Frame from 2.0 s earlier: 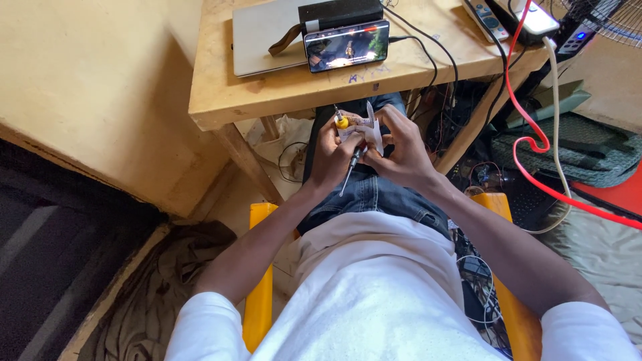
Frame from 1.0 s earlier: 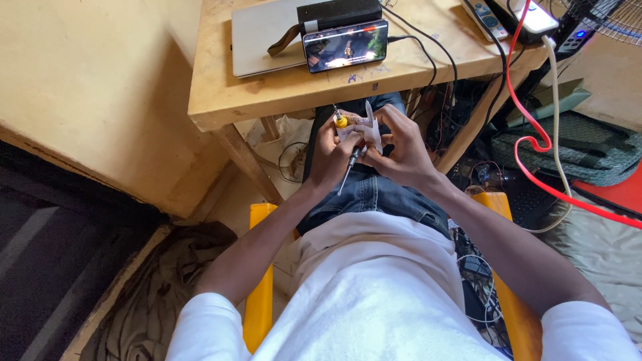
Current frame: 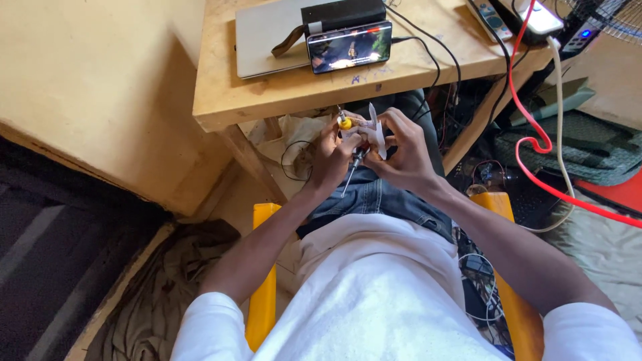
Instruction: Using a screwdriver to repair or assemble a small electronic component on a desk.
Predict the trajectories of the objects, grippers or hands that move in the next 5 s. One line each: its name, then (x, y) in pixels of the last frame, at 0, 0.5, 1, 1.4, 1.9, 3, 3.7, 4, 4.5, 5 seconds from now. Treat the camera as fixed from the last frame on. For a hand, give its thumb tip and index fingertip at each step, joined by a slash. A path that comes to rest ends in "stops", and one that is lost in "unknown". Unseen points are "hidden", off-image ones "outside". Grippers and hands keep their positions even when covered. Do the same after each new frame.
white plastic holder with screwdrivers: (363, 134) (372, 124) (375, 126) (376, 124) (379, 125) (373, 126) (373, 123) (374, 124) stops
left hand: (361, 138)/(366, 125) (359, 149)/(365, 112) (369, 145)/(375, 113) (370, 145)/(375, 108) (372, 139)/(381, 112) (373, 140)/(375, 121) (370, 133)/(370, 117) (370, 138)/(370, 118) (372, 140)/(373, 117) (367, 139)/(367, 114)
right hand: (370, 146)/(369, 132) (380, 134)/(383, 122) (382, 135)/(385, 124) (384, 132)/(386, 118) (386, 130)/(388, 117) (377, 128)/(382, 121) (373, 130)/(378, 111) (370, 138)/(374, 117) (384, 122)/(378, 114) (384, 120)/(382, 116)

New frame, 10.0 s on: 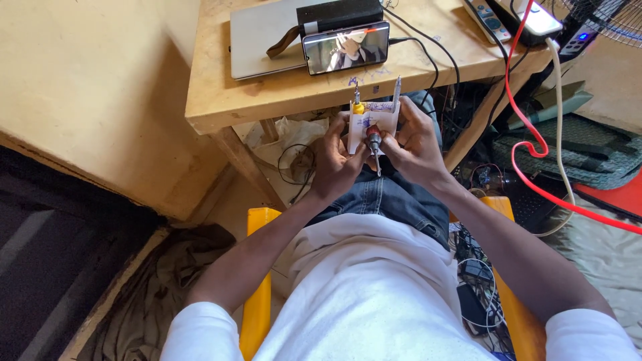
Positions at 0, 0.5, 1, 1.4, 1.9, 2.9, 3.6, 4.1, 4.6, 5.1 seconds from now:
left hand: (366, 141)/(364, 113) (364, 141)/(365, 117) (364, 144)/(361, 116) (365, 145)/(359, 115) (366, 146)/(364, 115) (367, 143)/(366, 117) (371, 140)/(361, 96) (366, 142)/(369, 118) (367, 142)/(368, 116) (367, 144)/(364, 112)

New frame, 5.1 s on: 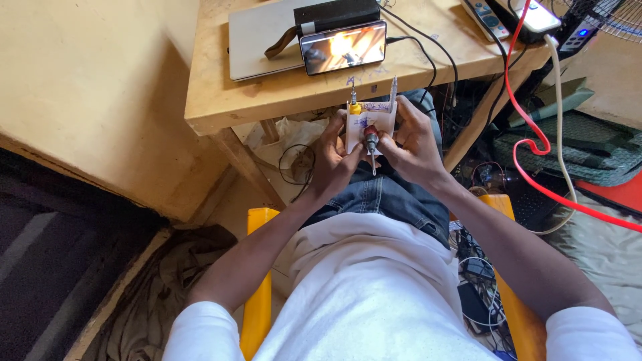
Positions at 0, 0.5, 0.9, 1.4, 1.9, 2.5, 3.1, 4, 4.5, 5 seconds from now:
left hand: (366, 144)/(362, 112) (364, 139)/(360, 113) (362, 141)/(360, 114) (364, 141)/(365, 119) (369, 141)/(367, 119) (368, 140)/(364, 112) (356, 136)/(360, 114) (357, 131)/(363, 115) (358, 133)/(355, 110) (368, 137)/(360, 110)
right hand: (378, 133)/(375, 117) (378, 131)/(376, 116) (379, 131)/(375, 116) (380, 133)/(372, 119) (375, 124)/(373, 121) (368, 117)/(370, 122) (367, 116)/(371, 123) (373, 128)/(373, 124) (377, 130)/(374, 121) (379, 130)/(377, 121)

